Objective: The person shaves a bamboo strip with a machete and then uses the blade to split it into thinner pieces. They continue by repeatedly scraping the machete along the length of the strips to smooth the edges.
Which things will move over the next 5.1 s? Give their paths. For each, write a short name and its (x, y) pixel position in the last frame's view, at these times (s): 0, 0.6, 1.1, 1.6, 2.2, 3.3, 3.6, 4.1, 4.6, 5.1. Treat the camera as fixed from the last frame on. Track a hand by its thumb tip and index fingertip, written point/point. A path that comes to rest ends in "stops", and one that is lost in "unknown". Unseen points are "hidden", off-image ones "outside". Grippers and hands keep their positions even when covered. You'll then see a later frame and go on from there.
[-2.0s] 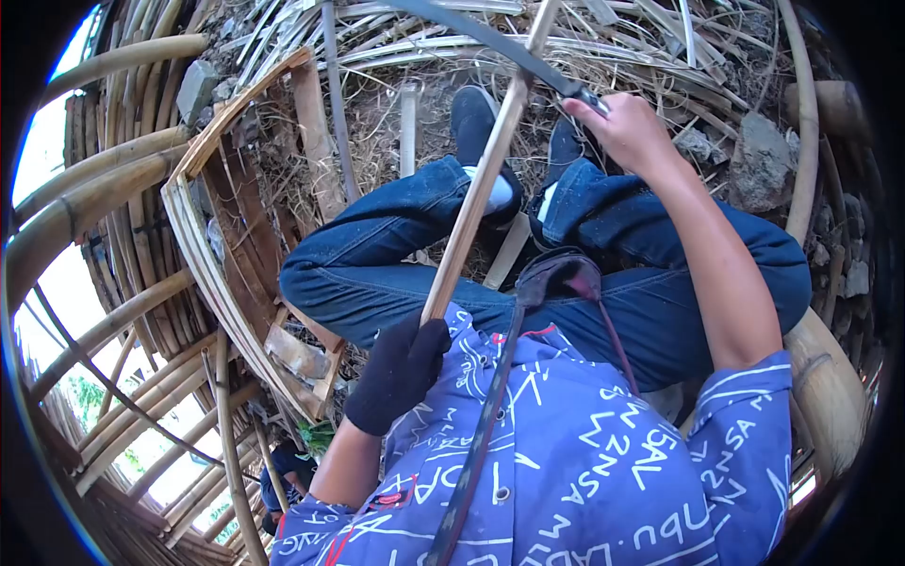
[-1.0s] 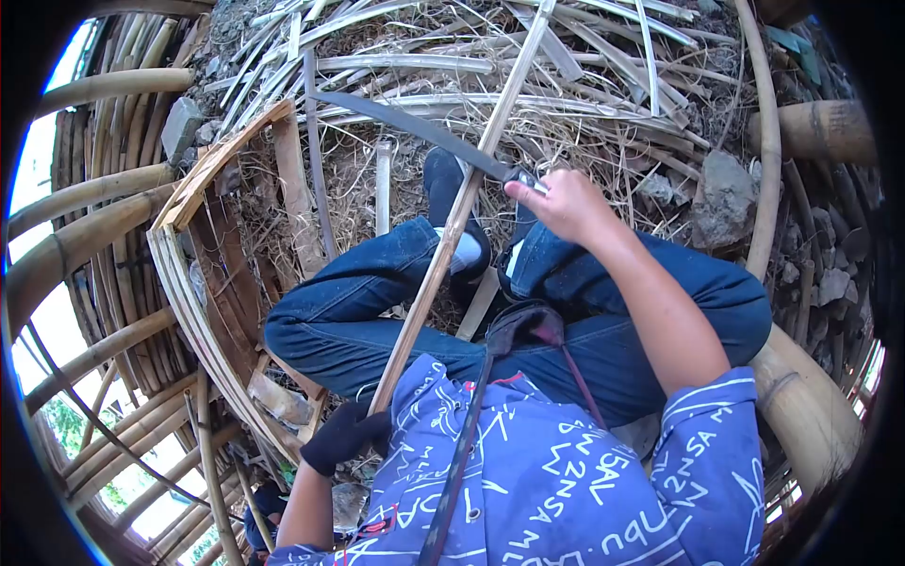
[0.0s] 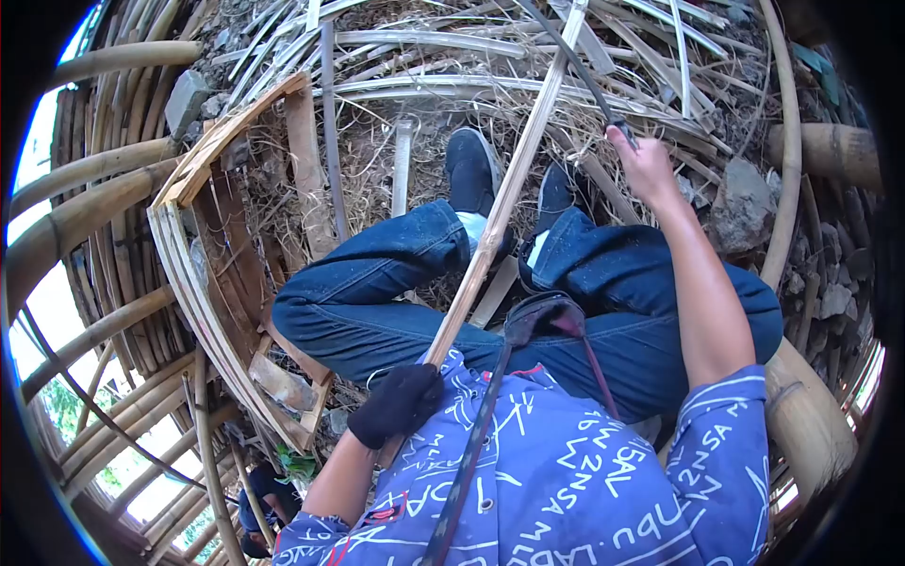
machete: (577, 64) (444, 176) (490, 87) outside outside (664, 18) (655, 22) (644, 109) (608, 106) (545, 128)
long bamboo strip: (501, 215) (488, 185) (454, 153) (480, 16) (477, 73) (408, 124) (412, 134) (423, 155) (415, 153) (417, 141)
left hand: (431, 361)/(427, 391) (429, 344)/(427, 364) (418, 297)/(434, 318) (362, 220)/(344, 224) (295, 257)/(276, 266) (197, 309)/(193, 325) (223, 319)/(206, 333) (260, 342)/(250, 350) (254, 329)/(245, 338) (250, 318)/(239, 331)
right hand: (604, 129)/(628, 168) (517, 215)/(557, 225) (580, 184)/(612, 221) (655, 154)/(650, 202) (666, 153)/(662, 191) (656, 146)/(661, 189) (652, 135)/(651, 183) (618, 151)/(622, 160) (597, 162)/(608, 169) (571, 191)/(578, 185)

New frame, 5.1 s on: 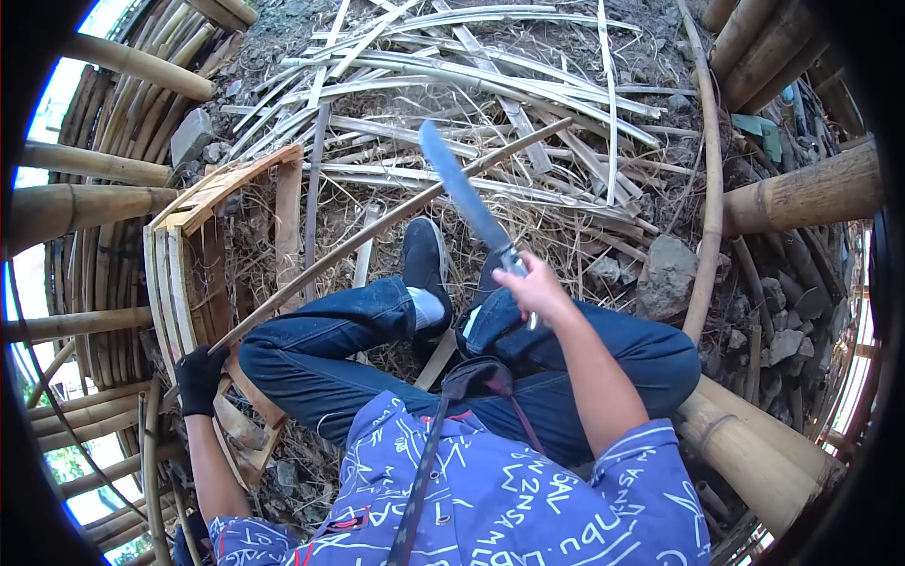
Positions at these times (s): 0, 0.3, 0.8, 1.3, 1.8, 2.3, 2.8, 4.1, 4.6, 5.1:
machete: (481, 219) (502, 212) (525, 197) (504, 205) (504, 202) (536, 190) (522, 199) (530, 195) (524, 195) (510, 152)
long bamboo strip: (382, 224) (378, 221) (377, 220) (377, 212) (378, 219) (373, 220) (363, 215) (355, 209) (343, 214) (329, 227)
left hand: (224, 346)/(212, 356) (219, 339)/(206, 353) (213, 343)/(198, 355) (210, 333)/(194, 345) (218, 336)/(202, 346) (222, 330)/(203, 338) (218, 319)/(196, 329) (213, 315)/(189, 326) (211, 317)/(195, 326) (177, 321)/(171, 331)
right hand: (497, 270)/(506, 266) (503, 272)/(514, 262) (527, 257)/(535, 242) (520, 272)/(522, 249) (530, 264)/(529, 244) (542, 253)/(542, 239) (533, 265)/(532, 246) (531, 258)/(536, 243) (525, 259)/(531, 245) (516, 234)/(529, 225)

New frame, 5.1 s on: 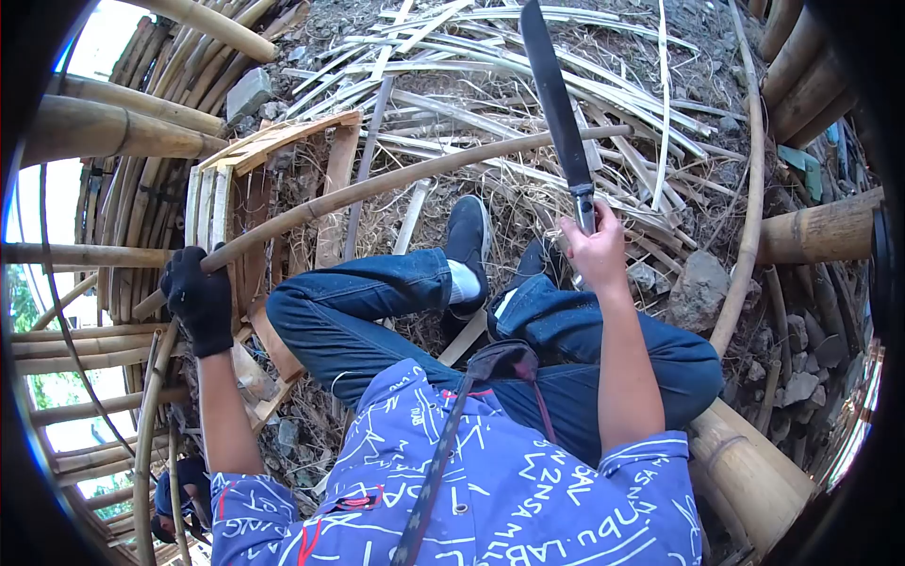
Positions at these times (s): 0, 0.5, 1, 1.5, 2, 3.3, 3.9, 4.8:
machete: (567, 139) (518, 126) (532, 100) (509, 108) (439, 136) outside outside (514, 138)
long bamboo strip: (385, 183) (427, 192) (492, 150) (475, 34) (401, 48) (511, 56) (522, 115) (536, 116)
left hand: (215, 247)/(207, 256) (233, 288)/(223, 303) (295, 187)/(277, 198) (247, 4)/outside outside (442, 291)/(462, 259) (483, 375)/(503, 376) (495, 278)/(490, 303)
right hand: (564, 217)/(577, 212) (544, 222)/(560, 210) (602, 203)/(624, 183) (608, 216)/(632, 187) (564, 174)/(572, 147) (494, 17)/outside (516, 48)/(509, 16) (595, 222)/(614, 205)

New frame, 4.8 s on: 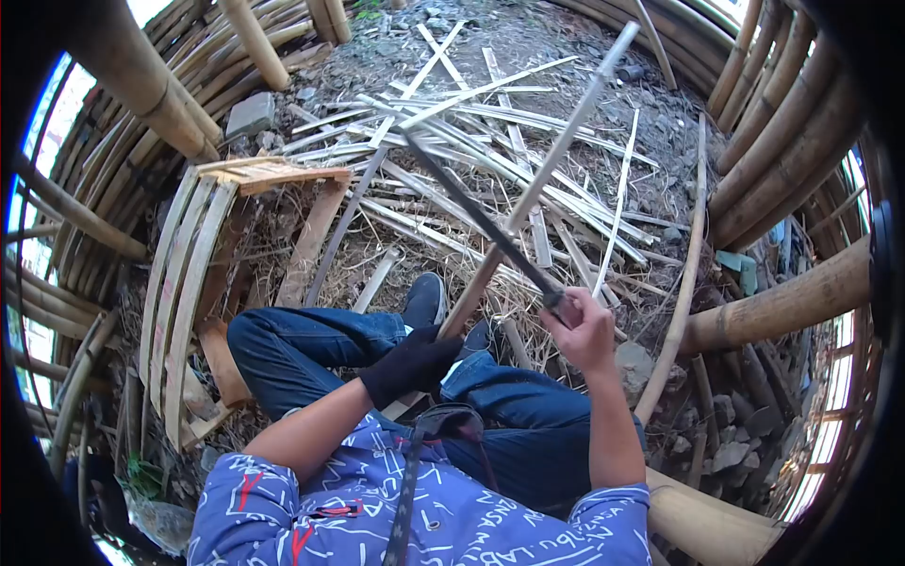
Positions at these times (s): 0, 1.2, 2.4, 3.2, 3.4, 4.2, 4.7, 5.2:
machete: (495, 233) (574, 267) (465, 298) (425, 332) (425, 331) (471, 301) (473, 292) (504, 281)
long bamboo strip: (516, 219) (537, 196) (510, 198) (466, 292) (466, 291) (447, 311) (435, 320) (438, 338)
left hand: (462, 340)/(453, 360) (418, 338)/(416, 342) (375, 380)/(364, 388) (345, 433)/(339, 431) (340, 429)/(336, 435) (313, 437)/(308, 444) (308, 444)/(299, 450) (294, 444)/(283, 449)
right hand: (546, 306)/(562, 295) (575, 295)/(594, 288) (537, 325)/(546, 315) (495, 358)/(502, 347) (496, 357)/(504, 345) (518, 341)/(523, 338) (517, 335)/(521, 333) (542, 323)/(548, 322)

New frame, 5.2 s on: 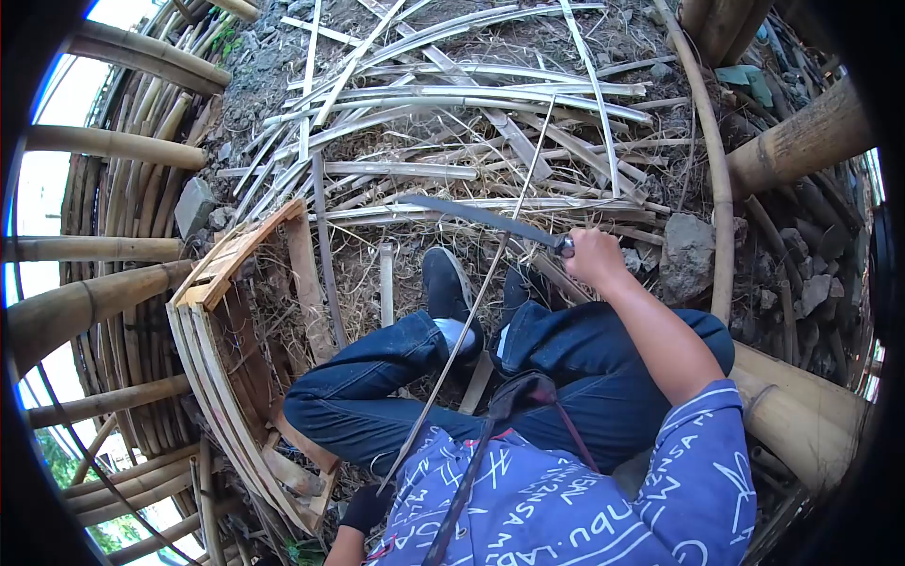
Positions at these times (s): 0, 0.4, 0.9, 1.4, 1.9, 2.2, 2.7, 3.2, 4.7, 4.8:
machete: (506, 224) (489, 259) (521, 206) (526, 246) (572, 178) (598, 161) (617, 118) (654, 75) (452, 210) (447, 209)
long bamboo strip: (475, 307) (473, 315) (489, 310) (496, 302) (506, 297) (511, 290) (526, 274) (534, 238) hidden (459, 250)
left hand: (393, 484)/(389, 489) (386, 486)/(381, 494) (387, 479)/(381, 489) (390, 477)/(384, 488) (390, 477)/(381, 486) (386, 481)/(380, 483) (392, 466)/(388, 468) (393, 459)/(391, 461) unknown
right hand: (571, 249)/(577, 244) (560, 270)/(565, 257) (589, 236)/(591, 228) (606, 234)/(605, 228) (639, 202)/(638, 194) (659, 181)/(659, 176) (677, 151)/(677, 147) (706, 116)/(708, 115) (550, 236)/(551, 222) (548, 234)/(547, 219)

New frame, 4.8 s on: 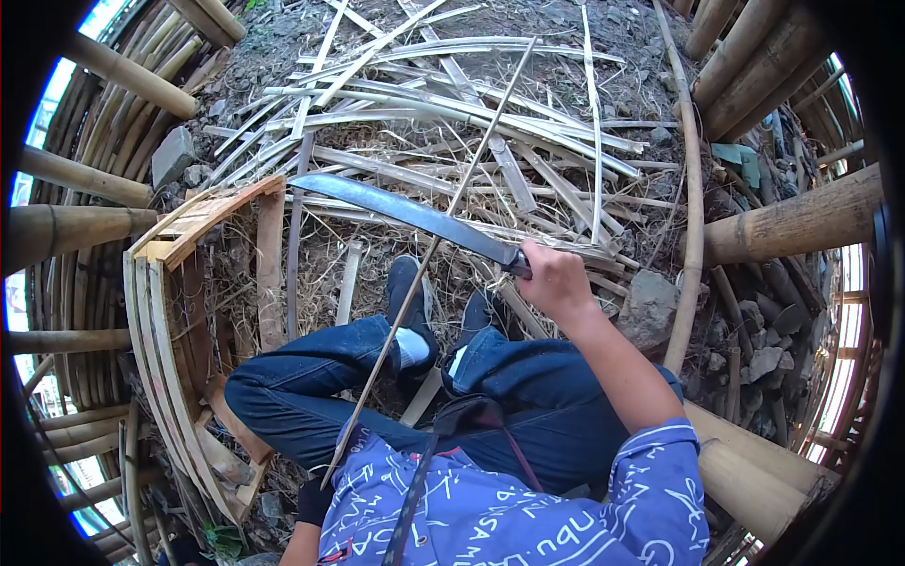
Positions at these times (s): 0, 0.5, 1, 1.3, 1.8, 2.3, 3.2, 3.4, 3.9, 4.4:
machete: (436, 222) (441, 220) (484, 197) (505, 179) (529, 177) (483, 214) (528, 159) (492, 281) (376, 310) (415, 310)
long bamboo strip: (426, 263) (427, 263) (432, 288) (433, 297) (451, 315) (449, 282) (418, 276) (368, 278) (455, 320) (442, 327)
left hand: (329, 478)/(328, 478) (329, 478)/(329, 477) (330, 483)/(327, 487) (328, 481)/(325, 485) (328, 480)/(324, 479) (330, 479)/(324, 477) (333, 475)/(327, 478) (336, 438)/(332, 445) (400, 417)/(389, 415) (409, 414)/(421, 426)
right hand: (528, 267)/(530, 253) (536, 251)/(538, 238) (557, 247)/(559, 235) (563, 226)/(567, 217) (576, 217)/(578, 207) (547, 267)/(553, 261) (558, 241)/(565, 240) (498, 300)/(502, 295) (459, 356)/(467, 353) (482, 346)/(496, 341)

